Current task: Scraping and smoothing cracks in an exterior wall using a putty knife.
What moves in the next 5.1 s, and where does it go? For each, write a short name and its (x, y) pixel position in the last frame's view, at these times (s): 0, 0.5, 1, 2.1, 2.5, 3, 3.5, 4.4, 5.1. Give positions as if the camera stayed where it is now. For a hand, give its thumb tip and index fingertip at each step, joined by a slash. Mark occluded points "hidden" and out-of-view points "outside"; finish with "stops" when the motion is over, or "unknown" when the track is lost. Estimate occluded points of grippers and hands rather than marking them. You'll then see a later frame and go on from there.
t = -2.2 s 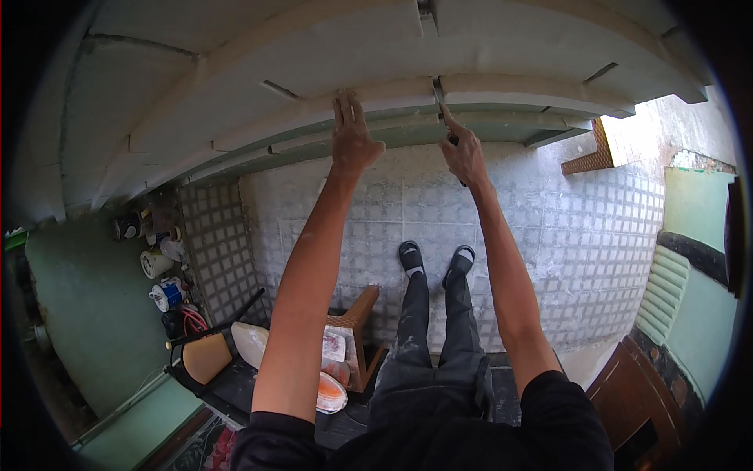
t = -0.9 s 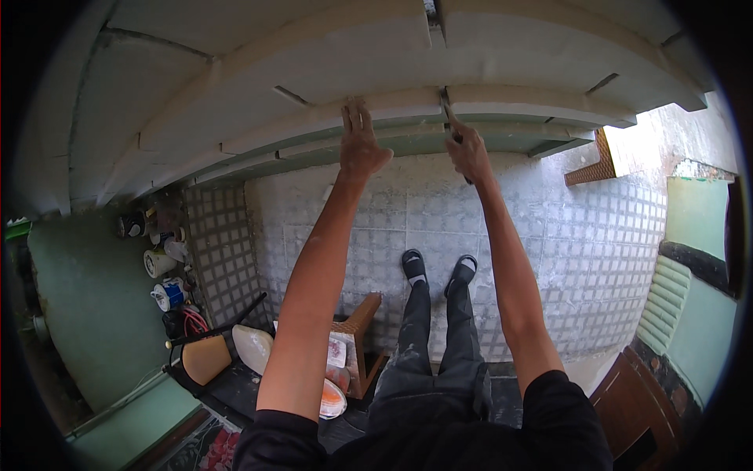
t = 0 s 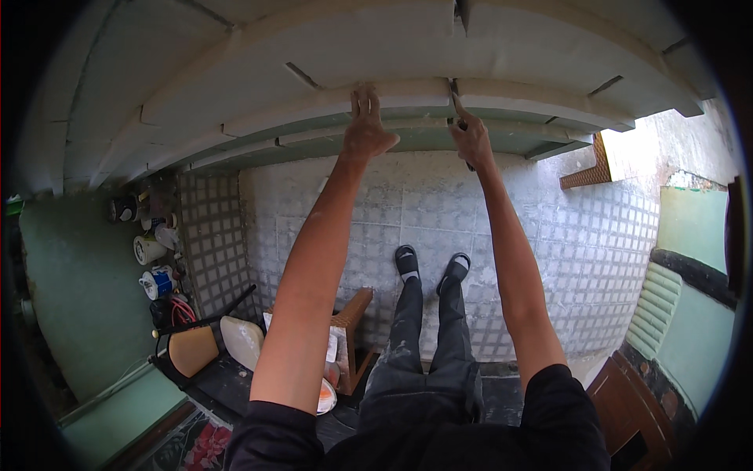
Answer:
metal putty knife with dark handle: (458, 112) (460, 113) (455, 109) (469, 151) (463, 114) (459, 119) (448, 114) stops
right hand: (457, 129)/(458, 97) (457, 137)/(462, 108) (445, 121)/(446, 108) (459, 163)/(468, 140) (458, 128)/(465, 123) (455, 134)/(460, 139) (436, 127)/(438, 123) (451, 129)/(453, 137) (451, 125)/(452, 128)

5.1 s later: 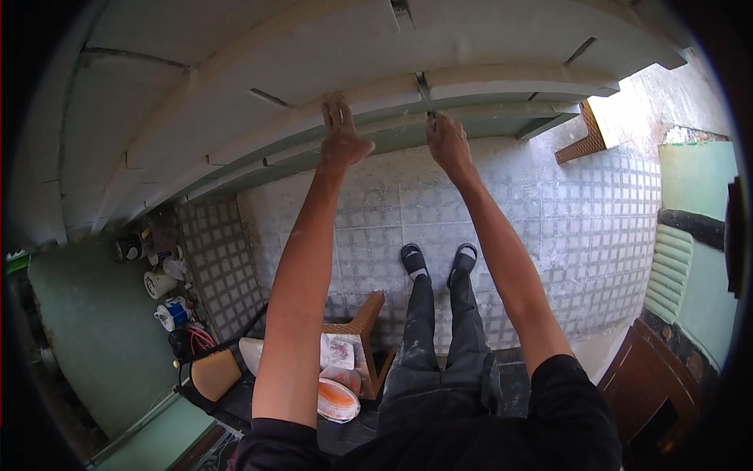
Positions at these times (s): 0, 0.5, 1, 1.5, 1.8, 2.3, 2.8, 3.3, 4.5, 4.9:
metal putty knife with dark handle: (428, 105) (428, 108) (425, 106) (444, 145) hidden hidden hidden (559, 333) (576, 70) (574, 60)
left hand: (365, 143)/(337, 99) (365, 144)/(336, 101) (364, 143)/(337, 100) (369, 140)/(344, 95) (366, 139)/(345, 94) (383, 281)/(368, 253) (393, 312)/(391, 316) (407, 278)/(403, 268) (495, 110)/(466, 71) (487, 114)/(462, 72)
right hand: (430, 119)/(432, 121) (426, 121)/(428, 125) (421, 121)/(422, 125) (439, 146)/(442, 150) (485, 258)/(489, 259) (507, 345)/(509, 346) (493, 396)/(492, 397) (552, 333)/(549, 338) (580, 87)/(580, 93) (580, 74)/(581, 80)

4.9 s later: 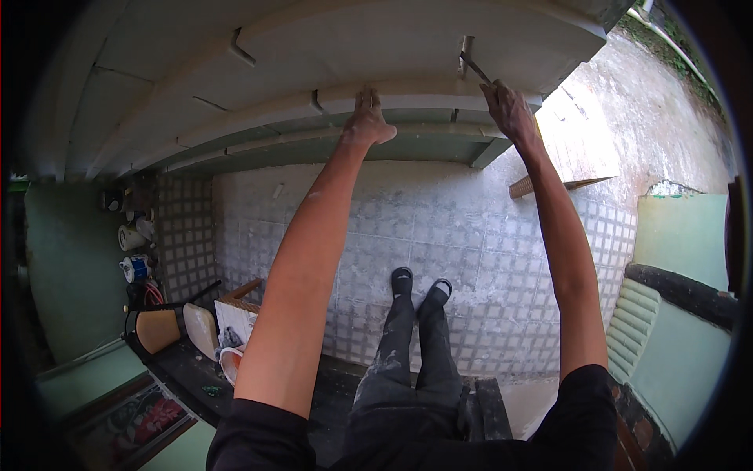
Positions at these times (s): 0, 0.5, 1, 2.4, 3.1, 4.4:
metal putty knife with dark handle: (481, 74) (477, 80) (478, 88) (460, 84) (457, 83) (457, 79)
right hand: (484, 87)/(492, 96) (478, 97)/(488, 107) (478, 104)/(486, 113) (456, 111)/(463, 85) (451, 113)/(457, 87) (450, 112)/(460, 85)

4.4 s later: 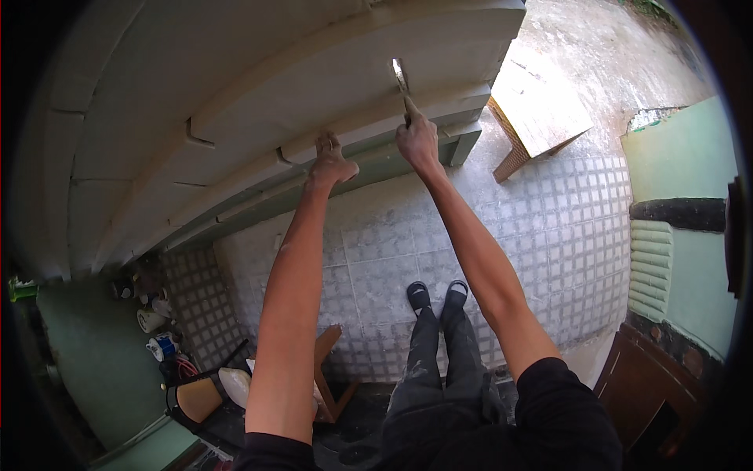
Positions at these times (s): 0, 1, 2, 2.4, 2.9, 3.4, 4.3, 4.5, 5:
right hand: (407, 129)/(409, 99) (408, 132)/(407, 101) (404, 120)/(407, 86) (402, 119)/(405, 91) (399, 110)/(402, 117) (402, 107)/(403, 116) (401, 118)/(402, 122) (401, 116)/(402, 125) (405, 122)/(405, 127)

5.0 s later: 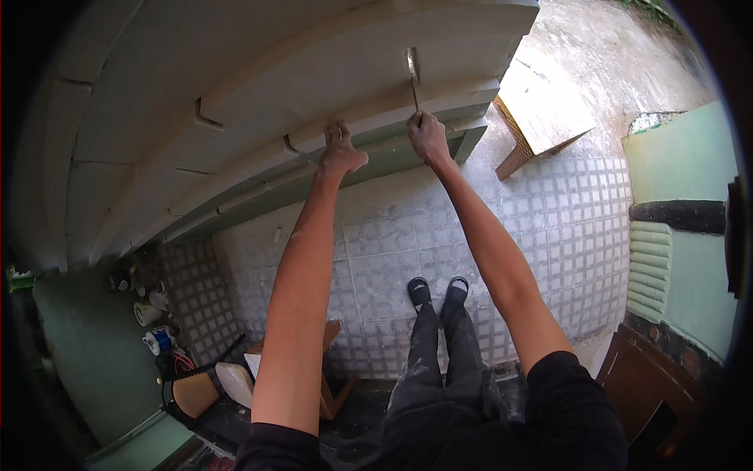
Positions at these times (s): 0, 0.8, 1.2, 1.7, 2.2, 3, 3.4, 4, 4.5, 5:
metal putty knife with dark handle: (415, 99) (411, 82) (413, 87) (411, 85) (410, 80) (412, 81) (411, 79) (411, 81) (410, 79) (408, 71)
right hand: (412, 115)/(411, 121) (408, 107)/(413, 112) (411, 110)/(413, 111) (412, 114)/(413, 114) (411, 106)/(412, 109) (411, 102)/(413, 105) (411, 100)/(411, 104) (411, 102)/(413, 102) (407, 100)/(408, 100) (407, 97)/(407, 95)

